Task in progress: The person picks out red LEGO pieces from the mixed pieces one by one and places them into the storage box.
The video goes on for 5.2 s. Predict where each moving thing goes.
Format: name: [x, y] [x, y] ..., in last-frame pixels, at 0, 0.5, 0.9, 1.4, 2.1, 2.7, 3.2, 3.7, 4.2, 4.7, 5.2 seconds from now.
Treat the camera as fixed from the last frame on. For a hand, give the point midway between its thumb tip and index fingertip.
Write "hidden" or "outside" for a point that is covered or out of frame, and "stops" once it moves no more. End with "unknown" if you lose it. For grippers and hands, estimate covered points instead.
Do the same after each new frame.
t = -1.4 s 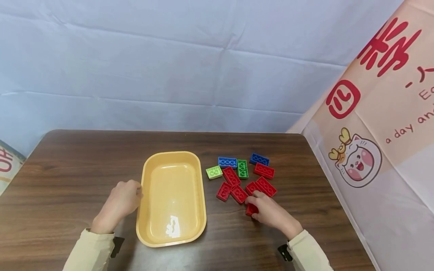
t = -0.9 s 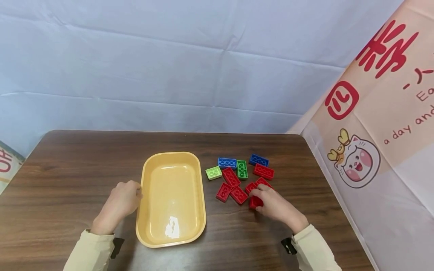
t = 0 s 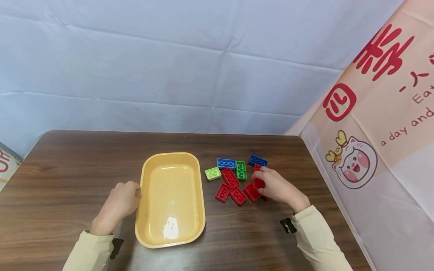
small square red LEGO brick: [260, 184] [246, 181] [236, 178] [219, 176] [204, 178] [191, 182] [160, 186] stops
right hand: [260, 187] [247, 184] [238, 181] [221, 179] [208, 181] [195, 183] [199, 182] [207, 182] [217, 183] [222, 190] [226, 193]

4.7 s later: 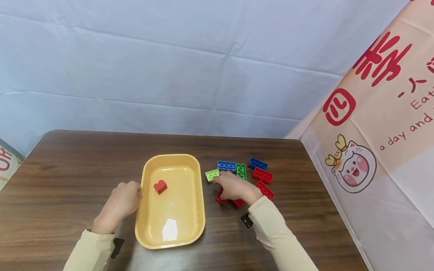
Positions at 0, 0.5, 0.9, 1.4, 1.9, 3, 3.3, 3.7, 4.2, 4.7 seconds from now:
medium red LEGO brick: [221, 197] [221, 197] [221, 197] [220, 197] [219, 196] [218, 194] [221, 191] [224, 186] [230, 179] [234, 175]
right hand: [222, 192] [226, 196] [227, 194] [226, 197] [225, 198] [223, 195] [224, 192] [228, 187] [233, 181] [237, 177]

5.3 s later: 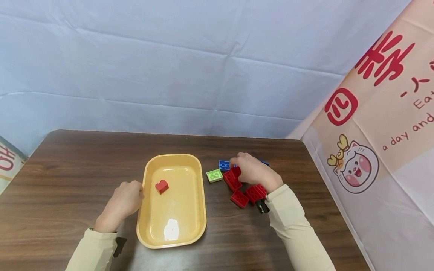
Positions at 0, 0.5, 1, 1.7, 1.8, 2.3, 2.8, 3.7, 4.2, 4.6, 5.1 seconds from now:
medium red LEGO brick: [236, 172] [232, 168] [219, 171] [197, 177] [195, 178] [190, 179] [187, 190] stops
right hand: [240, 174] [238, 171] [224, 172] [203, 181] [202, 182] [198, 182] [199, 179] [215, 174] [230, 174] [235, 174] [234, 177]

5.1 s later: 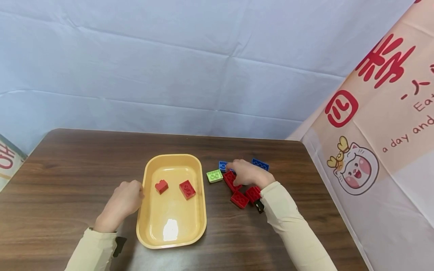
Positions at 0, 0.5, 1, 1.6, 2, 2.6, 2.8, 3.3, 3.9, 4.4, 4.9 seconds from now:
long red LEGO brick: [231, 181] [231, 181] [229, 179] [228, 179] [228, 179] [230, 177] [231, 176] [237, 171] [243, 166] stops
right hand: [235, 177] [234, 179] [232, 180] [231, 181] [231, 181] [233, 178] [234, 177] [240, 172] [248, 170] stops

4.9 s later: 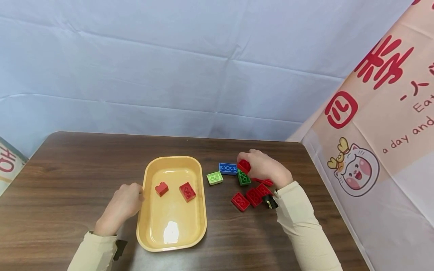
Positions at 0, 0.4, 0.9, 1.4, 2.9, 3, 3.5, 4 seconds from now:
long red LEGO brick: [244, 167] [241, 167] [229, 169] [210, 172] [185, 218] stops
right hand: [249, 171] [246, 170] [234, 172] [213, 176] [193, 193] [193, 193] [201, 188] [216, 182]

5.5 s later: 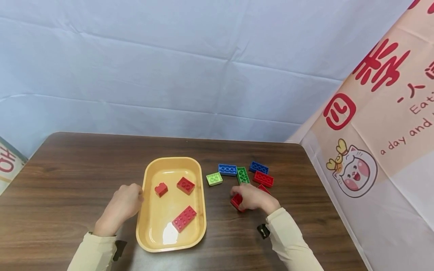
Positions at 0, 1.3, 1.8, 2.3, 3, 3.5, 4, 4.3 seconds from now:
medium red LEGO brick: [237, 201] [236, 202] [238, 198] [241, 192] [245, 180] [246, 176] stops
right hand: [240, 203] [239, 205] [242, 200] [244, 195] [248, 183] [249, 180] stops

